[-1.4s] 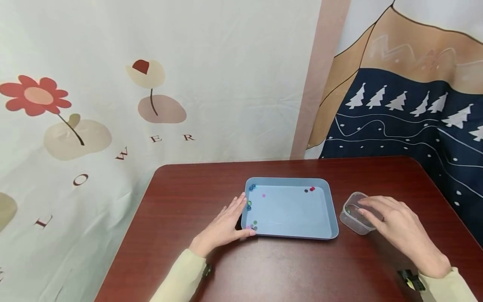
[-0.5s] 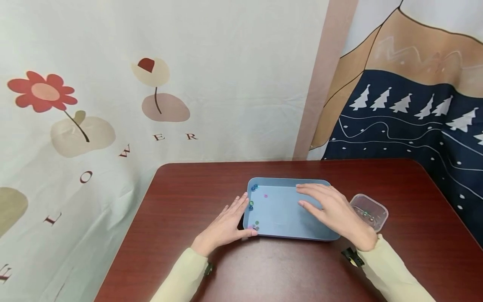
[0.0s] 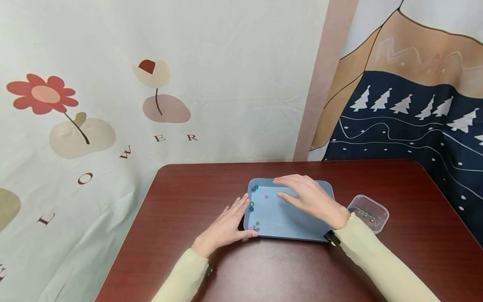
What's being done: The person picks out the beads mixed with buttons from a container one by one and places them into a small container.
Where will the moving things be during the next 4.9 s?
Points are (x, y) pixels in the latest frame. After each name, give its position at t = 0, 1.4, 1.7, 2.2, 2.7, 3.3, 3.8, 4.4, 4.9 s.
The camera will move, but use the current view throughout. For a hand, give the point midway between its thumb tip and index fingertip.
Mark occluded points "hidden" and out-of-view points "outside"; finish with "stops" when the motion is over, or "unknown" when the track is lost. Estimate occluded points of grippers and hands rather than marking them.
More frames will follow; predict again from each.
blue glass bead: (257, 187) (257, 187) (257, 187) (257, 187) (257, 190) (257, 194) (259, 195) (262, 188) (272, 182)
right hand: (270, 190) (253, 187) (252, 189) (251, 194) (250, 194) (248, 196) (249, 198) (254, 189) (263, 184)

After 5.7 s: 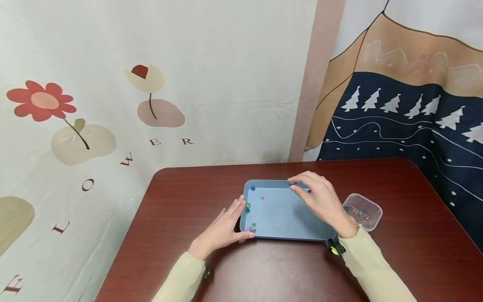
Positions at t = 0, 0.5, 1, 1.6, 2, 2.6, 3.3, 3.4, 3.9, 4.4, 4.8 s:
blue glass bead: (292, 183) (319, 184) (349, 191) (361, 202) (360, 212) hidden hidden hidden (366, 225) stops
right hand: (283, 187) (312, 186) (343, 194) (355, 204) (355, 211) (343, 202) (304, 188) (297, 187) (269, 181) (254, 183) (247, 190)

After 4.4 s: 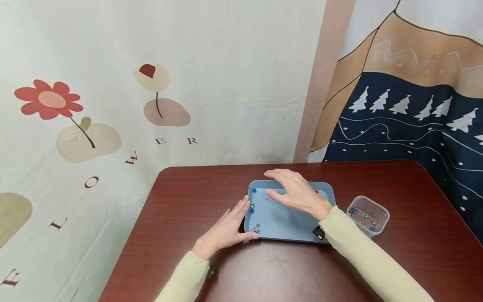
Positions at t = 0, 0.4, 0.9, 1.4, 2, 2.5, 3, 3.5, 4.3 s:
blue glass bead: (254, 190) (254, 190) (254, 190) (254, 190) (254, 190) (256, 194) (257, 197) (258, 195) (270, 183)
right hand: (259, 184) (251, 191) (249, 193) (248, 194) (247, 195) (247, 197) (249, 199) (249, 196) (261, 185)

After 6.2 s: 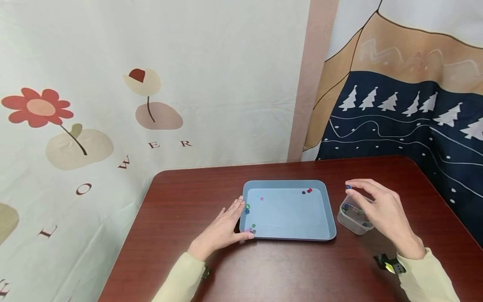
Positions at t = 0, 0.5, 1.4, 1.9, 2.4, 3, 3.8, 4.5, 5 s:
blue glass bead: (348, 187) (363, 196) (338, 219) stops
right hand: (341, 190) (357, 197) (359, 208) (336, 204) (297, 201) (266, 194) (248, 198) (244, 207) (242, 210)

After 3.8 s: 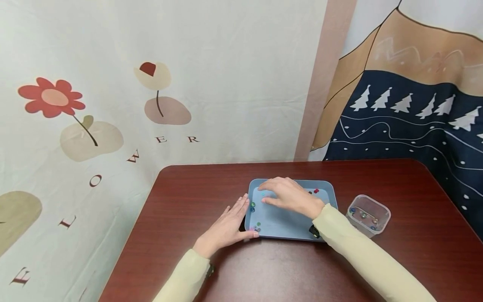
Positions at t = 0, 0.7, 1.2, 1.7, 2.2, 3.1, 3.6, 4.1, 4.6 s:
green glass bead: (253, 205) (253, 205) (253, 205) (254, 205) (255, 206) (261, 198) (268, 186) (278, 181) (295, 184)
right hand: (254, 196) (250, 205) (248, 208) (248, 208) (248, 210) (253, 200) (260, 188) (271, 185) (288, 187)

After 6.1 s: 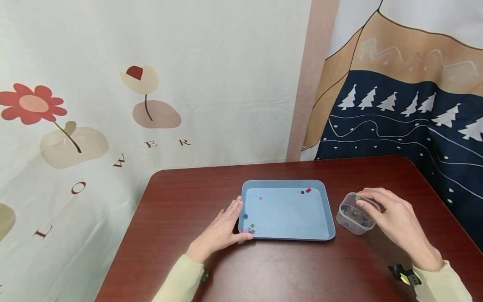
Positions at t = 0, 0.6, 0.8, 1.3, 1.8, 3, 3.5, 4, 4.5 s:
green glass bead: (358, 198) (363, 209) (362, 210) hidden hidden (359, 220) stops
right hand: (352, 202) (358, 213) (357, 213) (348, 210) (312, 216) (248, 218) (239, 220) stops

